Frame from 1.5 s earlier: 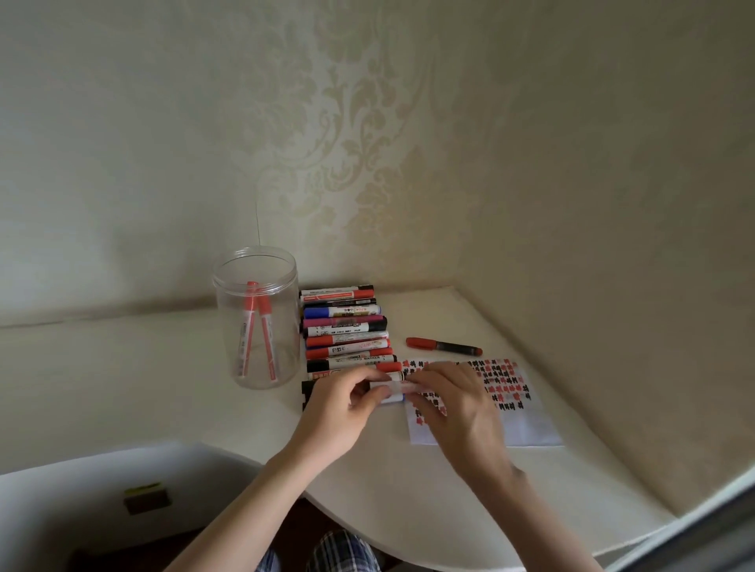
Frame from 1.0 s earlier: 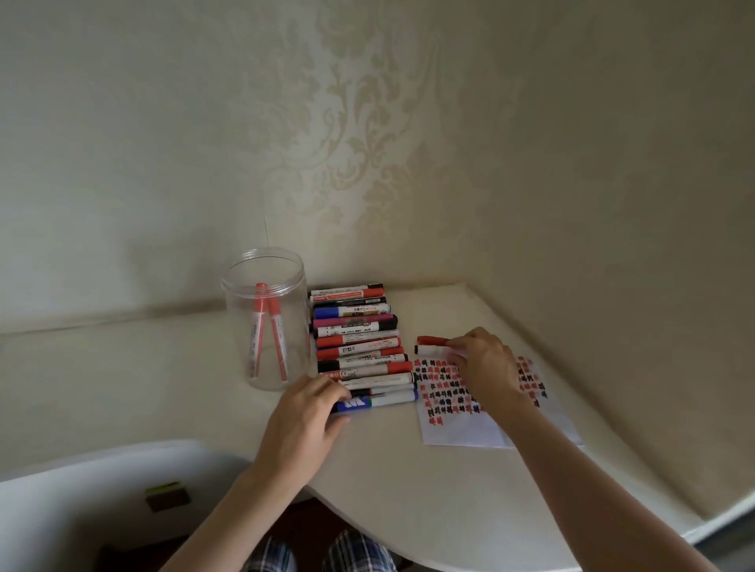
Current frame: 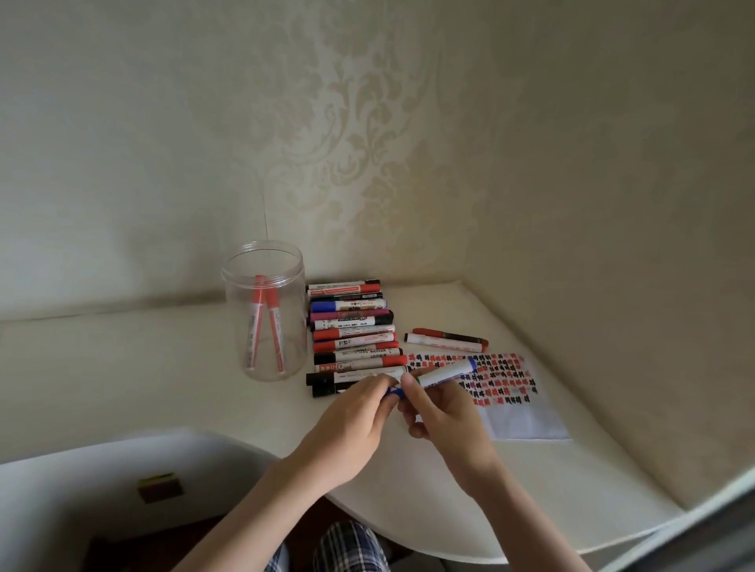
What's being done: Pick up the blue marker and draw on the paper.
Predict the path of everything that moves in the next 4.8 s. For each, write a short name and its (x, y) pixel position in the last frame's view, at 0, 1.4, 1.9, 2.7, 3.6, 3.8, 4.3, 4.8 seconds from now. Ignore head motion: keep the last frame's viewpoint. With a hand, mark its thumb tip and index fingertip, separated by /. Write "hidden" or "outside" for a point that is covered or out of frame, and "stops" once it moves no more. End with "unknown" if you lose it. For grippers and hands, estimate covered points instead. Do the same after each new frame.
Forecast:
blue and white marker: (432, 377) (493, 382) (491, 381) (493, 381) (462, 378) (454, 378) (433, 385) (429, 383)
left hand: (400, 396)/(403, 392) (428, 420)/(421, 401) (428, 421)/(420, 401) (427, 421)/(422, 401) (376, 408)/(372, 374) (381, 411)/(381, 393) (387, 401)/(389, 385) (387, 396)/(389, 379)
right hand: (402, 378)/(397, 392) (452, 396)/(458, 407) (451, 396)/(459, 408) (452, 395)/(458, 404) (427, 377)/(420, 387) (419, 376)/(410, 384) (407, 383)/(401, 395) (405, 381)/(397, 387)

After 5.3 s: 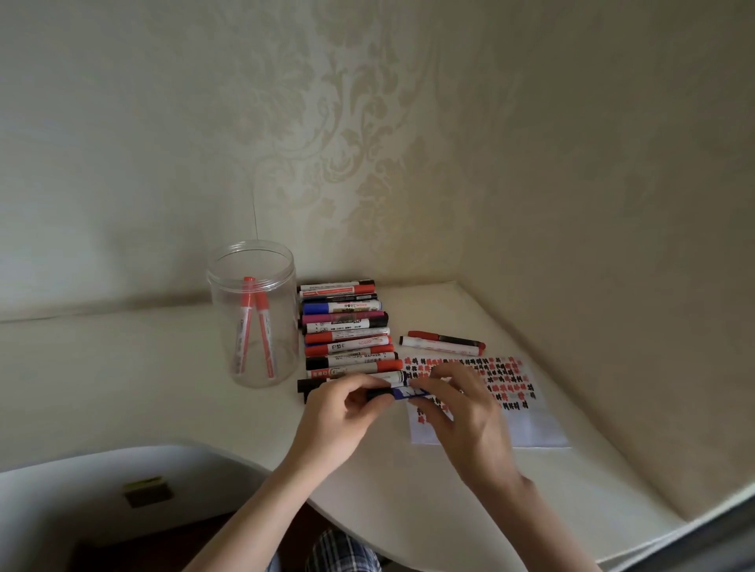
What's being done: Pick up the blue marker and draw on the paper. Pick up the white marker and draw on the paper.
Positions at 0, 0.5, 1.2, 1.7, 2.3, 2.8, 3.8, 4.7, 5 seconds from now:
blue and white marker: (419, 390) (437, 351) (444, 348) stops
white marker with black cap: (350, 379) (361, 379) (363, 382) (437, 394) (480, 397) (502, 385) (489, 391) (489, 392) (501, 389)
left hand: (388, 397)/(391, 382) (340, 413)/(342, 385) (346, 403)/(346, 383) (407, 406)/(412, 389) (433, 428)/(433, 391) (432, 433)/(425, 411) (432, 431)/(419, 411) (432, 432)/(420, 410) (420, 429)/(414, 388)
right hand: (419, 396)/(418, 379) (438, 350)/(441, 340) (399, 402)/(397, 404) (419, 385)/(410, 404) (456, 392)/(451, 409) (459, 387)/(460, 399) (447, 402)/(455, 417) (448, 403)/(456, 422) (456, 391)/(457, 398)

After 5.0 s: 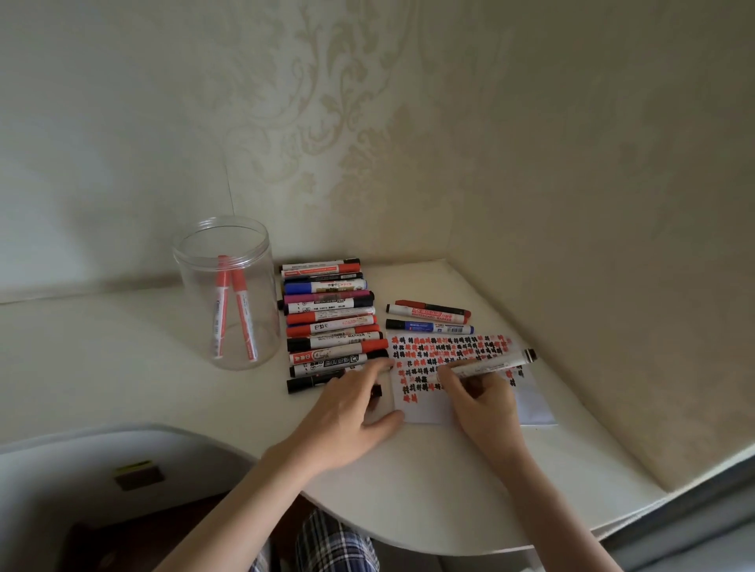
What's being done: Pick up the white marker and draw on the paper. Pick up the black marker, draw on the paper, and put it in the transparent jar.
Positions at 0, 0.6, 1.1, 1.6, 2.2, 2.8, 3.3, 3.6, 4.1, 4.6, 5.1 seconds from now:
white marker with black cap: (486, 366) (448, 375) (421, 377) (414, 369) (398, 369) (430, 330) stops
black and white marker: (333, 377) (333, 377) (333, 377) hidden hidden (338, 367) (356, 349) (404, 383) (436, 381) (459, 371) (482, 361)
left hand: (404, 408)/(398, 366) (358, 389)/(361, 371) (371, 393)/(374, 375) (373, 387)/(374, 371) (366, 375)/(373, 364) (325, 396)/(323, 373) (345, 368)/(345, 357) (383, 388)/(390, 388) (406, 390)/(418, 375) (415, 396)/(419, 369) (416, 410)/(407, 384)
right hand: (441, 369)/(441, 376) (408, 376)/(403, 378) (389, 382)/(388, 383) (385, 375)/(380, 378) (403, 380)/(405, 359) (435, 327)/(434, 318) (407, 352)/(403, 375) (400, 364)/(398, 395) (417, 368)/(414, 397) (430, 366)/(417, 383) (436, 376)/(440, 379)

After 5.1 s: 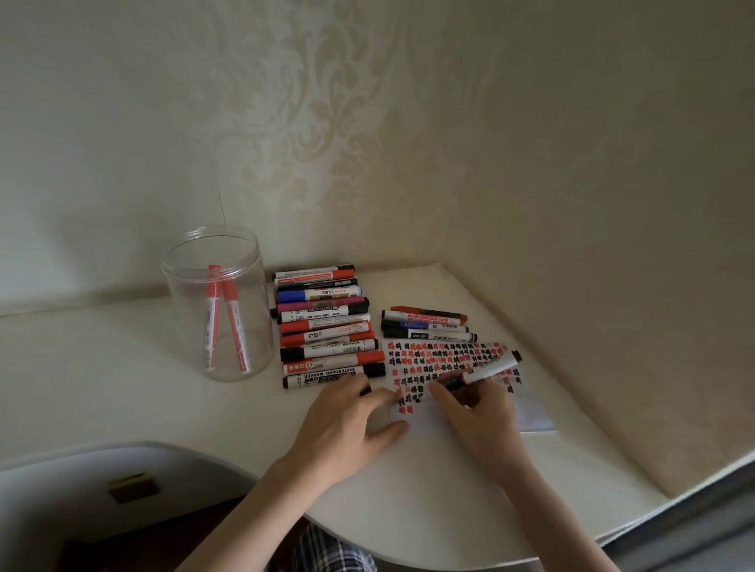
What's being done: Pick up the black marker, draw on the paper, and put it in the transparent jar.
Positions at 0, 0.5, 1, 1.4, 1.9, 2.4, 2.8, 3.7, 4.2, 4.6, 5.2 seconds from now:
black and white marker: (475, 374) (473, 380) (471, 381) (472, 381) (491, 375) (444, 380) (410, 383) (377, 372) (435, 348) (418, 335) (427, 343)
black-capped marker with bold print: (333, 376) (333, 376) (333, 376) (333, 376) (333, 376) (333, 376) (333, 376) (332, 375) (332, 374) (334, 377) (396, 344)
left hand: (413, 420)/(403, 393) (411, 420)/(400, 395) (411, 420)/(399, 395) (411, 420)/(399, 395) (376, 400)/(380, 365) (356, 400)/(366, 371) (364, 398)/(377, 376) (342, 377)/(350, 365) (322, 384)/(324, 361) (318, 398)/(322, 377) (350, 366)/(334, 323)
right hand: (432, 385)/(437, 387) (430, 390)/(438, 400) (429, 392)/(437, 404) (430, 391)/(439, 401) (444, 374)/(443, 376) (410, 373)/(404, 379) (389, 375)/(387, 386) (408, 378)/(423, 344) (441, 356)/(444, 343) (427, 337)/(427, 315) (397, 355)/(404, 354)

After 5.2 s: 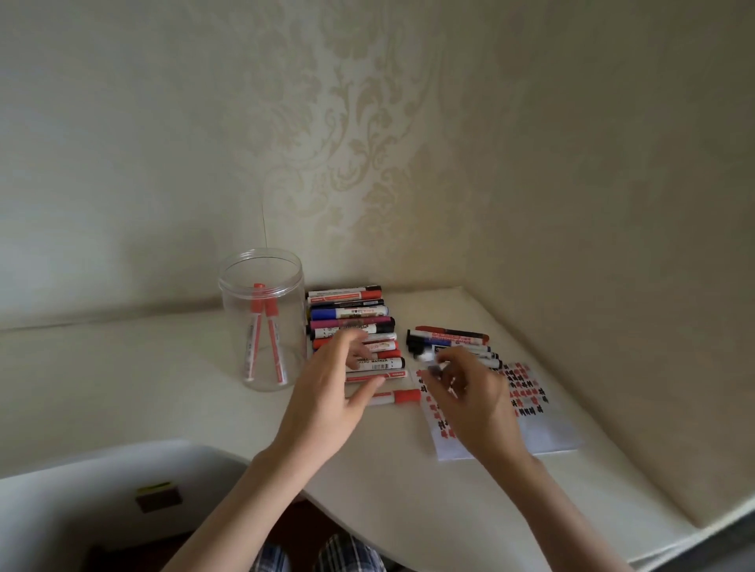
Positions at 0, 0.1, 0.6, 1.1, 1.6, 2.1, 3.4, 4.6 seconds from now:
black-capped marker with bold print: (431, 360) (466, 371) (447, 394) (453, 398) (526, 401) (494, 398) (494, 400) (422, 384)
left hand: (384, 380)/(369, 339) (386, 389)/(377, 358) (423, 411)/(426, 391) (423, 420)/(430, 400) (462, 446)/(447, 406) (440, 441)/(427, 407) (440, 441)/(428, 406) (360, 405)/(363, 386)
right hand: (426, 372)/(433, 371) (443, 375)/(444, 383) (420, 393)/(425, 420) (430, 402)/(427, 416) (487, 400)/(487, 408) (457, 409)/(464, 422) (457, 409)/(470, 429) (398, 381)/(388, 393)

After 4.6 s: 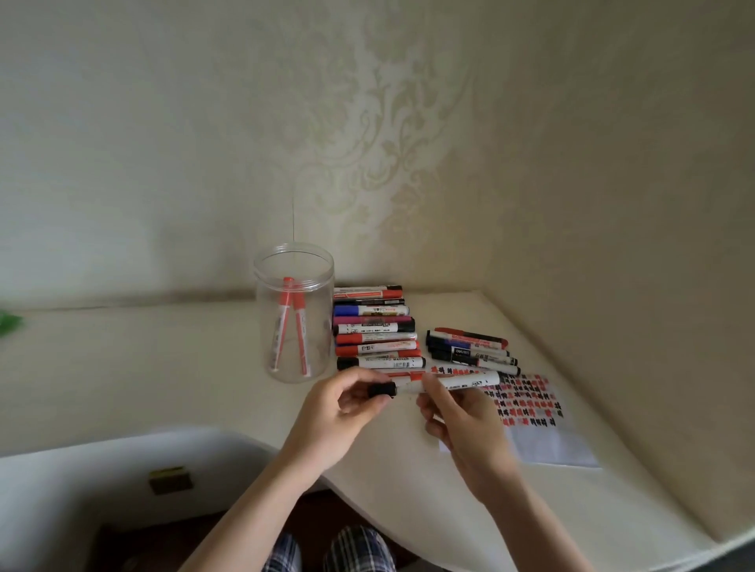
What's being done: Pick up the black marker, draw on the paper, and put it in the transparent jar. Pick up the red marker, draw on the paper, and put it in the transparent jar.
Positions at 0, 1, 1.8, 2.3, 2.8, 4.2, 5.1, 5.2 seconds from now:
black-capped marker with bold print: (446, 383) (396, 371) (262, 218) (304, 334) stops
red-capped white marker: (395, 377) (395, 377) (395, 377) (385, 383) (385, 374) (481, 393) (426, 379) (426, 377)
left hand: (386, 400)/(389, 382) (359, 375)/(357, 350) (253, 193)/(236, 159) (315, 229)/(317, 227) (355, 376)/(356, 364) (458, 405)/(463, 408) (409, 349)/(426, 356) (405, 341)/(423, 350)
right hand: (425, 379)/(413, 390) (427, 372)/(421, 374) (357, 340)/(357, 333) (394, 378)/(395, 367) (393, 376)/(401, 373) (466, 390)/(457, 416) (427, 384)/(416, 401) (425, 379)/(414, 397)

